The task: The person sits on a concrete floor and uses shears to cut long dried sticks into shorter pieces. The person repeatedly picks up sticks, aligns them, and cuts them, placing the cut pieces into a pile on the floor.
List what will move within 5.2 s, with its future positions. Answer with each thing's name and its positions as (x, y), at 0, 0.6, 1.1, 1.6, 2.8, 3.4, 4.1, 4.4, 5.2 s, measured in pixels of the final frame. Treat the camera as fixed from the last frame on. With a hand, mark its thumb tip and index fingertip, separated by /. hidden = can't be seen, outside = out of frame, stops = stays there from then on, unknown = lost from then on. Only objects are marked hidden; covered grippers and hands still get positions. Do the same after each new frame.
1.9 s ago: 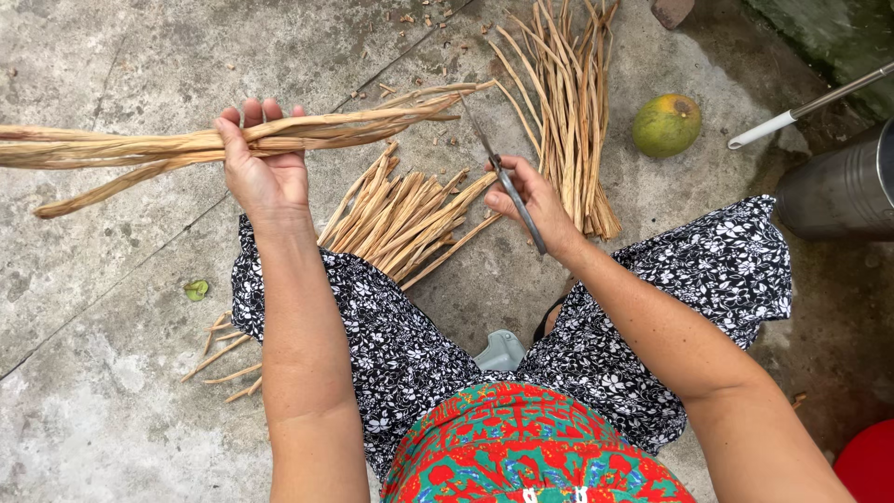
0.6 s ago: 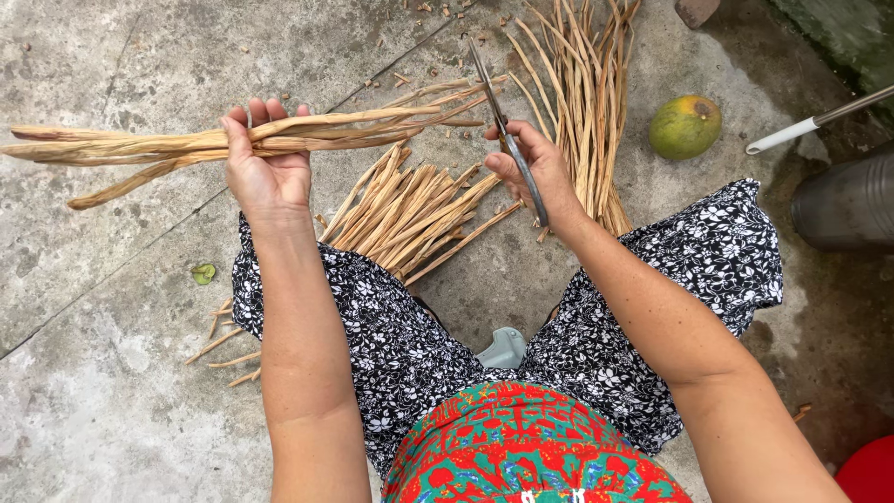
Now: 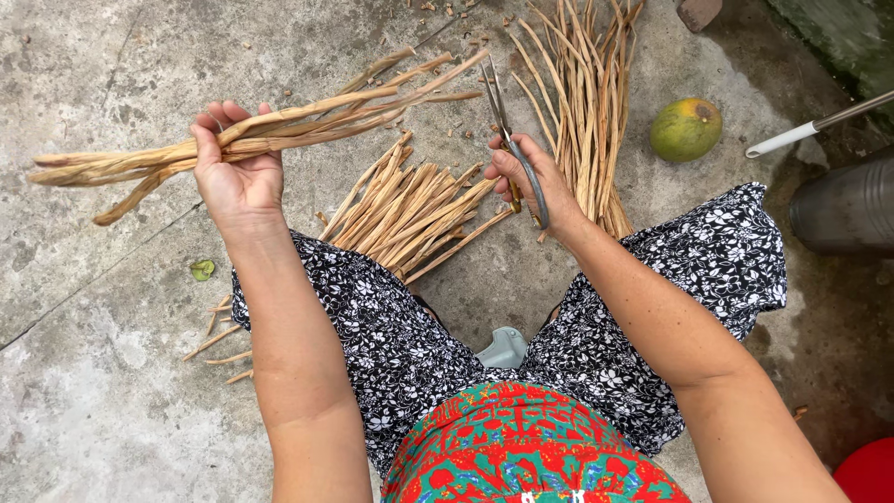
metal shears: (507, 138) (515, 130) (488, 156) (506, 141) (563, 160) (602, 177) (635, 171) (653, 140) (598, 134)
bundle of several dried stalks: (251, 137) (249, 139) (254, 140) (214, 151) (508, 95) (589, 139) hidden hidden hidden
pair of thick dried stalks: hidden hidden hidden hidden hidden hidden (424, 232) (432, 230) (425, 163)
left hand: (188, 130)/(200, 119) (183, 138)/(195, 127) (192, 136)/(203, 125) (174, 139)/(192, 126) (474, 174)/(484, 135) (398, 167)/(396, 153) (438, 247)/(421, 221) (437, 236)/(426, 222) (438, 185)/(434, 177)
right hand: (496, 152)/(491, 148) (497, 142)/(496, 141) (484, 157)/(472, 167) (489, 147)/(486, 152) (545, 168)/(554, 149) (587, 188)/(611, 172) (612, 181)/(637, 165) (629, 159)/(648, 143) (584, 149)/(586, 130)

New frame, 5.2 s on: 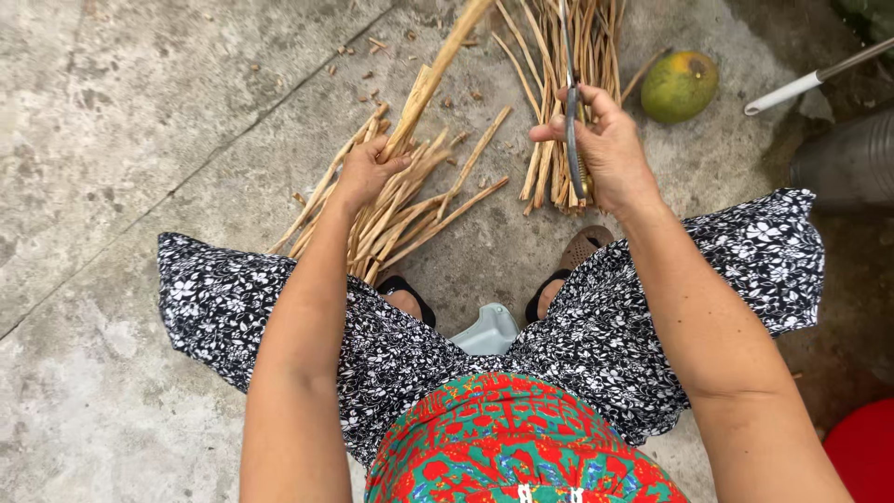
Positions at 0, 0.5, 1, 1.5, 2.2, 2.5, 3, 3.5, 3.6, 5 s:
metal shears: (571, 98) (551, 71) (664, 21) (635, 23) (619, 28) (624, 30) (599, 38) (550, 60) (559, 60) (517, 107)
pair of thick dried stalks: (398, 137) (445, 138) (466, 173) (467, 188) (464, 151) (465, 143) (442, 119) (442, 124) (459, 128) (402, 127)
left hand: (413, 160)/(410, 152) (449, 153)/(472, 156) (454, 186)/(471, 175) (456, 212)/(484, 203) (485, 151)/(489, 129) (487, 148)/(492, 124) (463, 120)/(472, 110) (456, 115)/(463, 119) (477, 125)/(482, 124) (423, 120)/(425, 93)
right hand: (556, 115)/(559, 94) (520, 104)/(541, 68) (612, 47)/(645, 8) (590, 56)/outside (556, 74)/(596, 25) (560, 63)/(601, 28) (555, 66)/(574, 20) (508, 99)/(526, 62) (500, 104)/(529, 61) (493, 147)/(505, 112)

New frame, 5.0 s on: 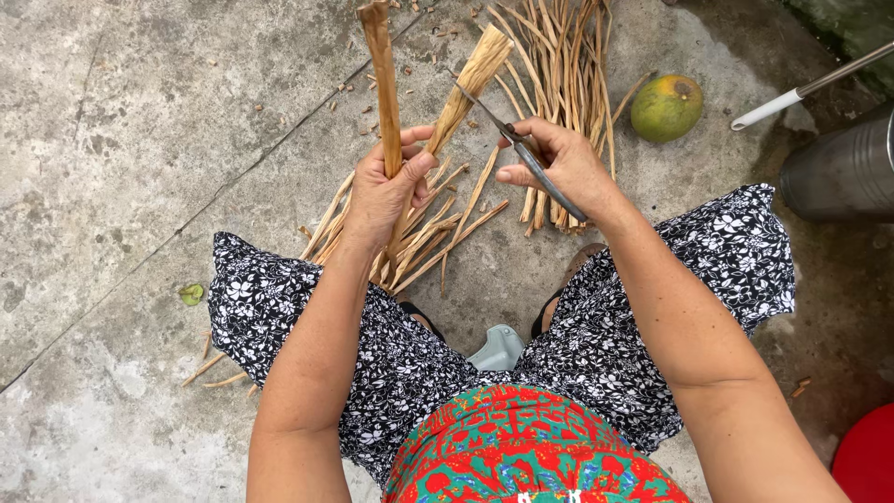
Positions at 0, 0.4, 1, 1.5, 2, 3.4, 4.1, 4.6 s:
metal shears: (517, 141) (542, 123) (514, 131) (508, 139) (507, 139) (617, 88) (603, 110) (509, 152)
pair of thick dried stalks: (408, 165) (396, 163) (371, 169) (394, 180) (405, 187) (494, 170) (250, 109) (242, 126)
left hand: (428, 158)/(428, 132) (417, 162)/(419, 141) (392, 162)/(397, 143) (415, 179)/(424, 163) (424, 189)/(429, 179) (507, 186)/(500, 179) (139, 101)/(143, 83) (121, 134)/(117, 114)
right hand: (496, 180)/(505, 146) (518, 157)/(526, 123) (496, 165)/(502, 143) (492, 188)/(502, 128) (493, 183)/(506, 144) (549, 94)/(576, 61) (582, 117)/(571, 117) (502, 161)/(490, 165)

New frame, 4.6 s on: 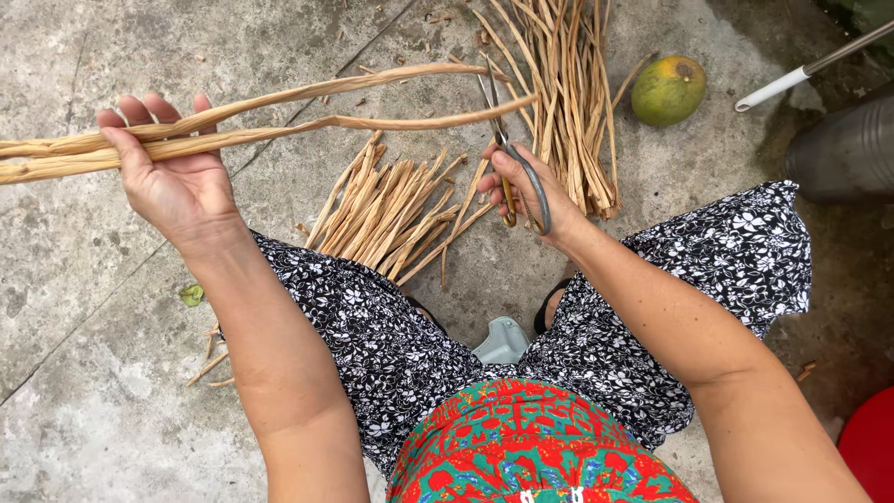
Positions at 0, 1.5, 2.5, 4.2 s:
metal shears: (504, 144) (515, 101) (621, 125) hidden
pair of thick dried stalks: (230, 126) (159, 158) (584, 34) hidden
left hand: (106, 139)/(101, 118) (57, 161)/(63, 141) (530, 135)/(530, 110) (746, 203)/(760, 185)
right hand: (498, 153)/(486, 157) (487, 127)/(494, 112) (587, 135)/(607, 113) (828, 80)/(864, 64)

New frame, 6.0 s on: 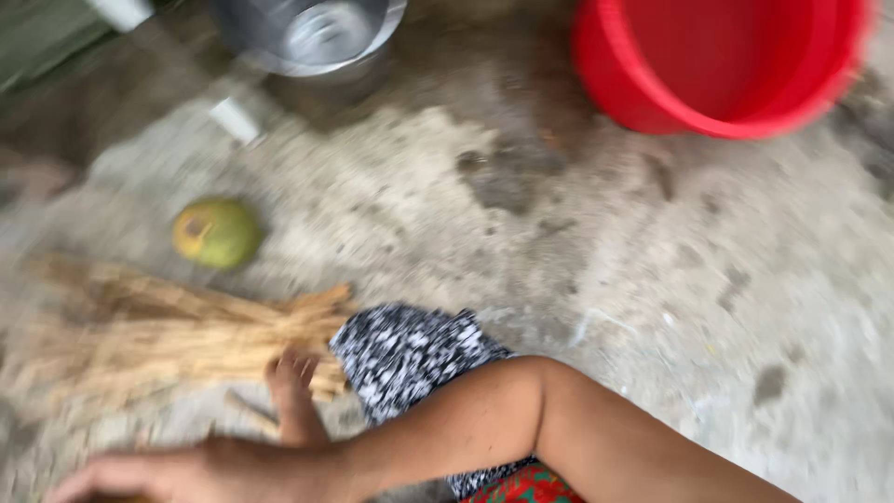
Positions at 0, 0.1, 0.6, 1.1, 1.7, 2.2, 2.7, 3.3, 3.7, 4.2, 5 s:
metal shears: hidden outside outside (243, 500) outside outside outside outside outside outside outside
left hand: (287, 342)/(279, 342) (294, 363)/(274, 360) outside outside outside outside outside (317, 500)/(309, 499) outside outside outside
right hand: outside/(69, 473) outside outside outside outside outside outside outside outside outside outside

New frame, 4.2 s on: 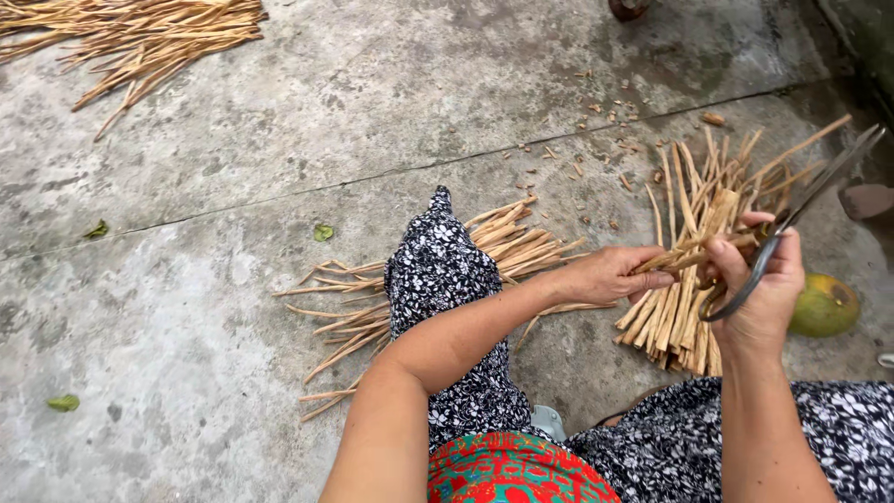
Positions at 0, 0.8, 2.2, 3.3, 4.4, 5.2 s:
metal shears: (779, 228) (706, 260) (736, 244) (828, 298) (659, 286) (645, 227)
pair of crooked dried stalks: (657, 265) (577, 209) (638, 260) (631, 265) (407, 130) (374, 144)
left hand: (671, 281)/(665, 280) (601, 219)/(602, 220) (638, 282)/(642, 257) (611, 267)/(623, 263) (343, 129)/(354, 116) (311, 147)/(321, 137)
right hand: (715, 241)/(744, 230) (667, 287)/(696, 251) (683, 255)/(710, 233) (842, 266)/(838, 275) (628, 291)/(634, 273) (625, 229)/(618, 237)

